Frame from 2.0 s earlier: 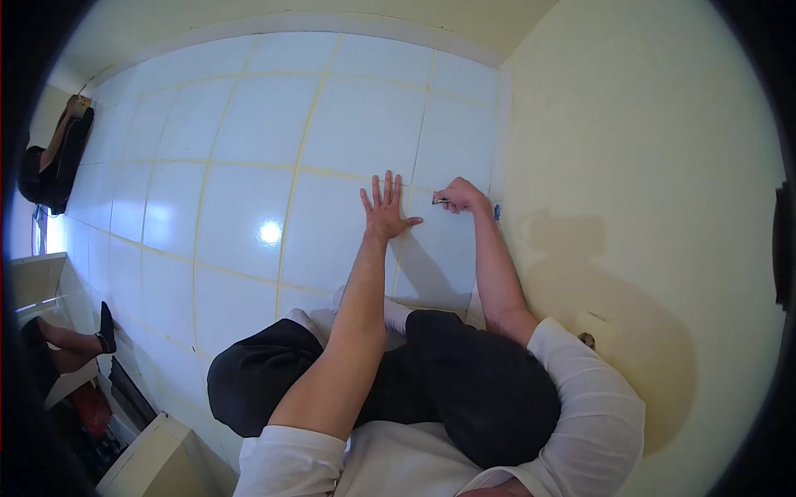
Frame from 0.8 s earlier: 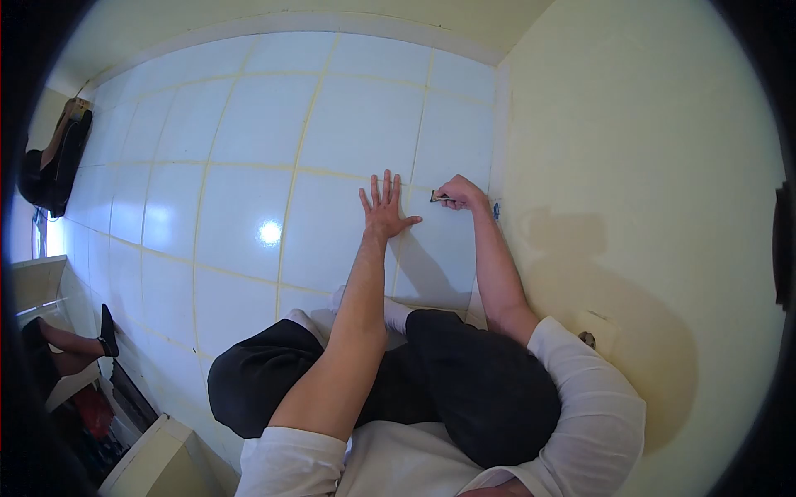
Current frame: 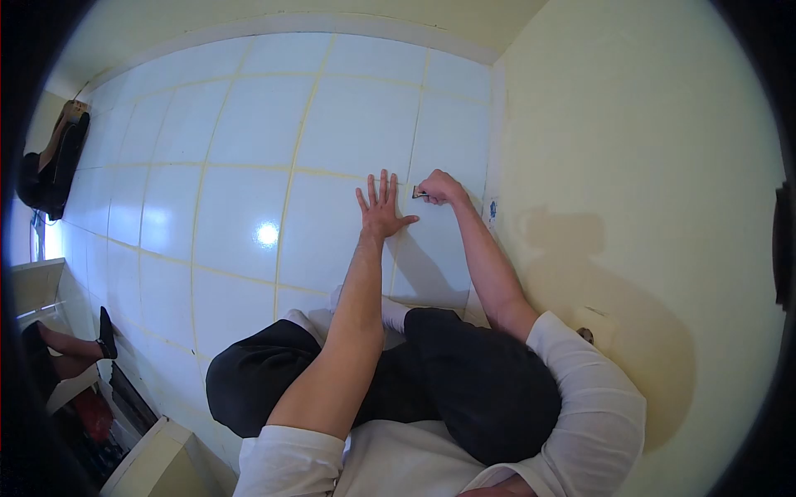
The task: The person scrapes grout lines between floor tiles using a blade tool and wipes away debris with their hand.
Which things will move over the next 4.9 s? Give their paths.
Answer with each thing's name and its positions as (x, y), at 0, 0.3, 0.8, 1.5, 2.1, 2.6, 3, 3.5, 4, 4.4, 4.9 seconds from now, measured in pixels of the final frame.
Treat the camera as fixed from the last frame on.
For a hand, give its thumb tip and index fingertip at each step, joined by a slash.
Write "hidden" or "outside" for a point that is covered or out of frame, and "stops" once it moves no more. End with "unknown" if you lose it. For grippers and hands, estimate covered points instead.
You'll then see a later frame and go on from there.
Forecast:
small black blade scraper: (423, 194) (428, 195) (420, 194) (430, 196) (434, 199) (418, 194) (433, 179) (442, 173) stops
right hand: (420, 191)/(426, 199) (423, 192)/(428, 199) (416, 192)/(422, 198) (424, 194)/(429, 200) (427, 196)/(431, 202) (414, 192)/(422, 197) (430, 163)/(427, 178) (443, 157)/(435, 169) stops

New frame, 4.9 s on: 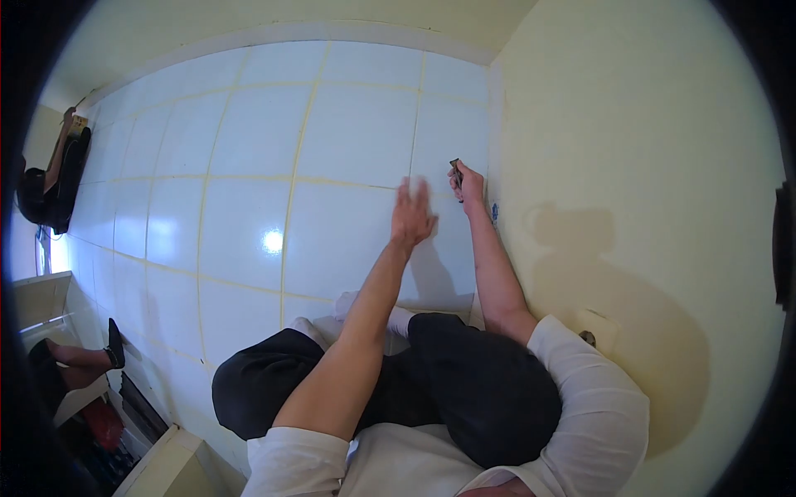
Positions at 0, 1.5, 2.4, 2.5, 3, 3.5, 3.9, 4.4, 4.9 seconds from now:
small black blade scraper: (458, 178) (457, 170) (448, 175) (448, 176) (447, 179) (442, 169) (448, 159) stops
left hand: (439, 211)/(434, 184) (441, 234)/(453, 210) (396, 181)/(390, 167) (392, 176)/(384, 153) (389, 150)/(399, 119) (375, 115)/(368, 117) unknown
right hand: (459, 160)/(450, 174) (458, 158)/(451, 173) (444, 162)/(446, 183) (445, 163)/(446, 183) (443, 166)/(443, 184) (437, 162)/(435, 171) (448, 148)/(449, 171) stops

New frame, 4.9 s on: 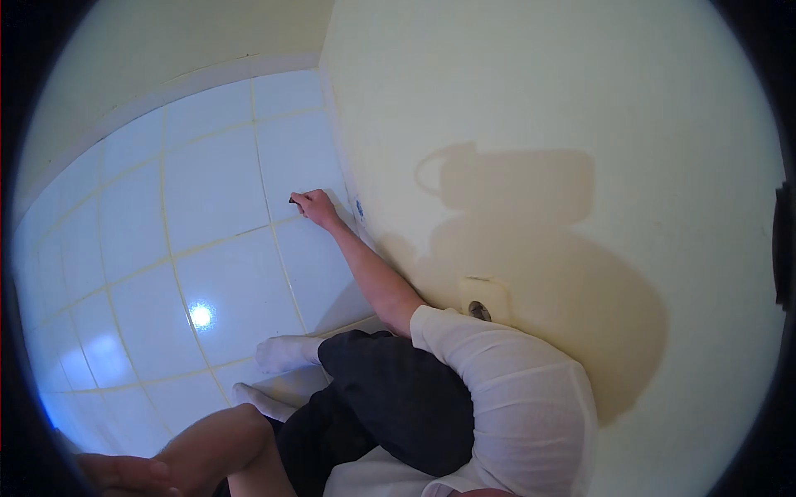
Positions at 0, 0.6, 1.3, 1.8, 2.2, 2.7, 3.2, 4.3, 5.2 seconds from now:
left hand: outside outside (114, 294)/(127, 307) (289, 257)/(249, 218) (290, 258)/(246, 216) unknown
right hand: (292, 195)/(302, 213) (291, 193)/(299, 212) (292, 195)/(299, 210) (294, 195)/(306, 198) stops

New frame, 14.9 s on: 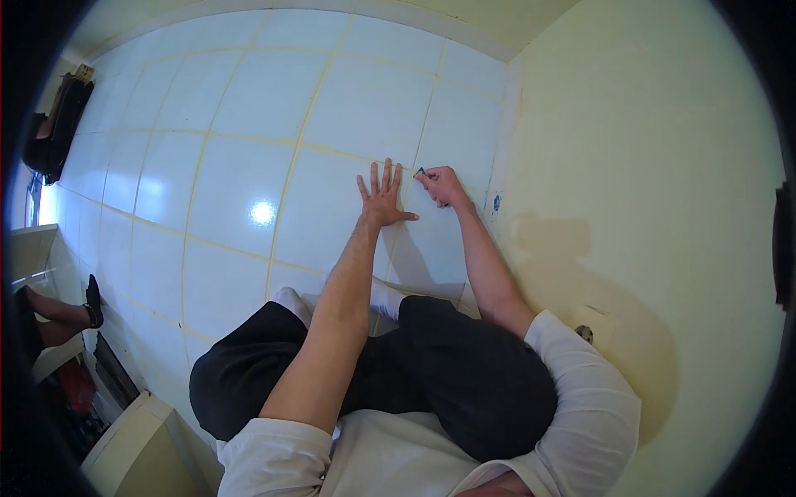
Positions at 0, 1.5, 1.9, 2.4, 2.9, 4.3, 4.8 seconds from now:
right hand: (418, 175)/(428, 189) (413, 182)/(426, 191) (413, 180)/(425, 190) (415, 176)/(426, 187) (427, 163)/(430, 181) stops

